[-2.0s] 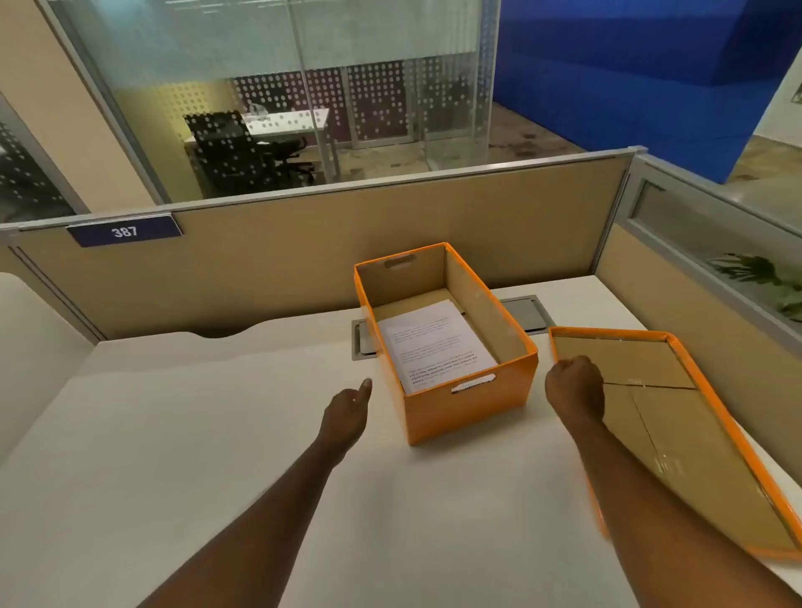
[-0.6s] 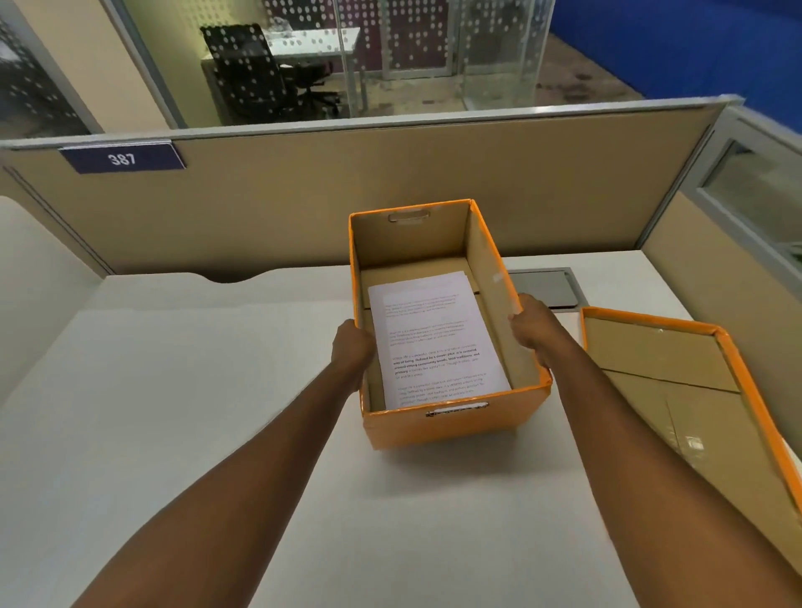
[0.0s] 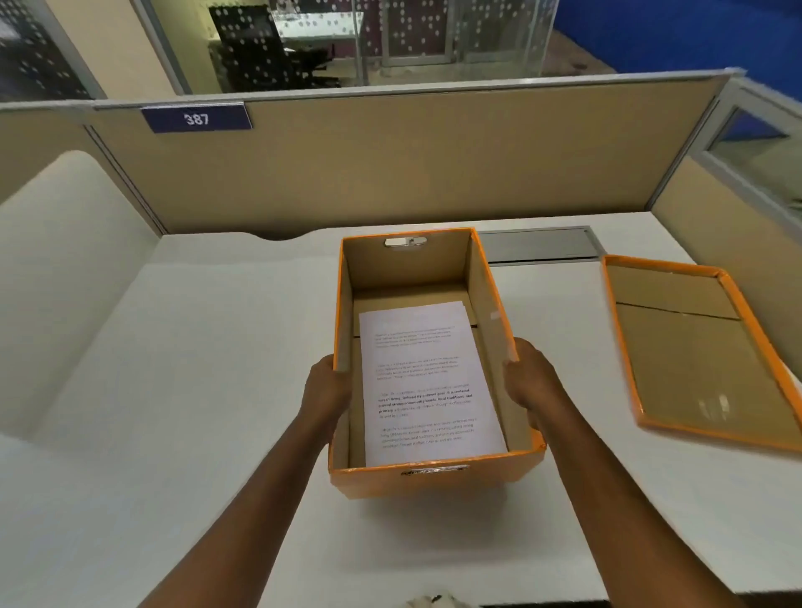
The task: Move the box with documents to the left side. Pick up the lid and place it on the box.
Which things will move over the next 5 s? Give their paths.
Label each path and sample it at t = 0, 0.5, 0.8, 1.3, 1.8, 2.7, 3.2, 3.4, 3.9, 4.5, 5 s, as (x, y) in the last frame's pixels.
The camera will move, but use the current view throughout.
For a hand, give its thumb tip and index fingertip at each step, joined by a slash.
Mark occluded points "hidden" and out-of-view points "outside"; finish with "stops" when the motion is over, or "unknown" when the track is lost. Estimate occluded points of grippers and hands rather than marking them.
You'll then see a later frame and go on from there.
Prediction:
orange cardboard box with documents: (430, 364) (383, 404) (373, 407) (378, 409) (366, 525) stops
orange box lid: (699, 351) (699, 351) (699, 351) (699, 351) (699, 351) (681, 352) (654, 361) (648, 349) (629, 262) (459, 215) (417, 301)
left hand: (352, 368)/(361, 372) (310, 401)/(318, 394) (313, 404)/(312, 392) (348, 377)/(321, 353) (552, 351)/(545, 353) (654, 375)/(633, 378) (600, 375)/(605, 382) (575, 374)/(584, 376) (613, 268)/(604, 296) (460, 248)/(458, 233) (314, 278)/(322, 277)
right hand: (504, 357)/(499, 344) (468, 398)/(470, 380) (471, 403)/(471, 385) (476, 382)/(491, 382) (573, 369)/(580, 371) (769, 390)/(799, 401) (766, 412)/(771, 415) (769, 392)/(774, 389) (718, 301)/(732, 274) (451, 287)/(487, 260) (484, 309)/(517, 301)

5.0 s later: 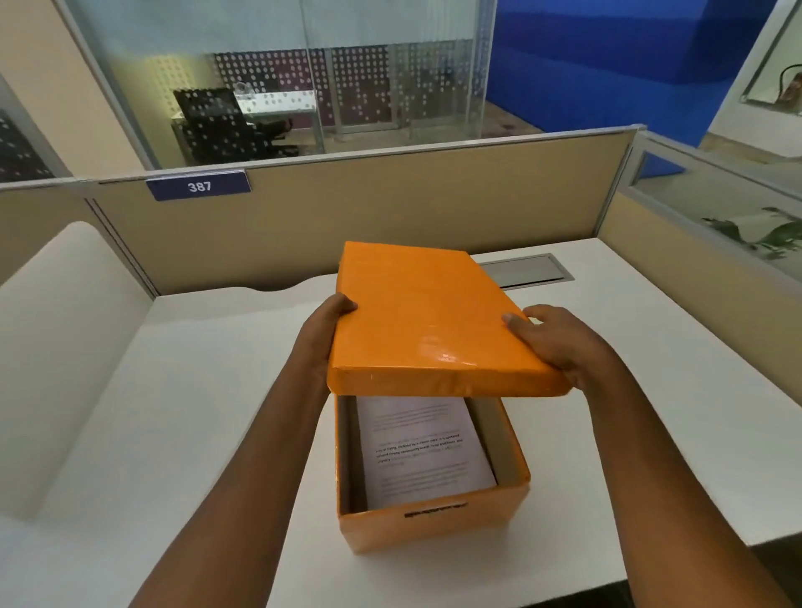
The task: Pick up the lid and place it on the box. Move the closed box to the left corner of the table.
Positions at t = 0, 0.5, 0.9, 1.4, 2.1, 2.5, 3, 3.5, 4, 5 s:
orange cardboard box with documents: (426, 458) (426, 458) (426, 458) (426, 458) (426, 458) (426, 458) (426, 458) (426, 458) (426, 458) (432, 540)
orange box lid: (432, 322) (421, 365) (420, 373) (417, 385) (413, 390) (414, 394) (413, 392) (416, 395) (415, 398) (416, 401)
left hand: (358, 304)/(359, 305) (344, 349)/(336, 345) (345, 369)/(345, 372) (344, 387)/(343, 387) (338, 392)/(341, 398) (339, 398)/(341, 398) (340, 400)/(344, 400) (353, 463)/(327, 425) (352, 473)/(344, 480) (352, 387)/(331, 375)
right hand: (504, 314)/(524, 308) (487, 348)/(503, 339) (482, 363)/(501, 348) (482, 384)/(505, 365) (477, 395)/(504, 373) (477, 402)/(506, 381) (478, 405)/(506, 381) (486, 439)/(517, 403) (486, 446)/(503, 440) (462, 377)/(482, 347)

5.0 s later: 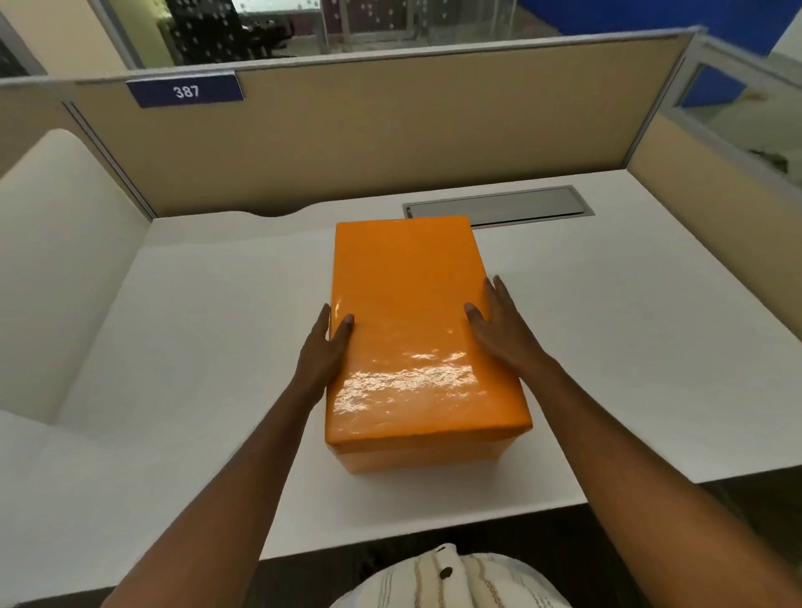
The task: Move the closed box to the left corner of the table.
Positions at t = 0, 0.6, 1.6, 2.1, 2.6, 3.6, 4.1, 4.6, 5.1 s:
orange cardboard box with documents: (424, 454) (433, 447) (432, 443) (430, 440) (429, 438) (147, 305) (138, 300) (135, 301) (135, 288)
orange box lid: (416, 328) (413, 330) (420, 332) (421, 328) (417, 327) (157, 224) (148, 226) (145, 225) (121, 208)
left hand: (350, 311)/(330, 299) (350, 313)/(342, 303) (357, 274)/(337, 260) (321, 312)/(331, 309) (333, 333)/(335, 318) (80, 232)/(80, 217) (71, 230)/(72, 220) (74, 231)/(66, 226) (120, 241)/(123, 237)
right hand: (465, 305)/(488, 277) (464, 307)/(487, 277) (450, 262)/(473, 241) (502, 290)/(488, 284) (503, 299)/(484, 295) (214, 202)/(223, 202) (199, 202)/(211, 201) (193, 208)/(217, 205) (214, 195)/(239, 207)

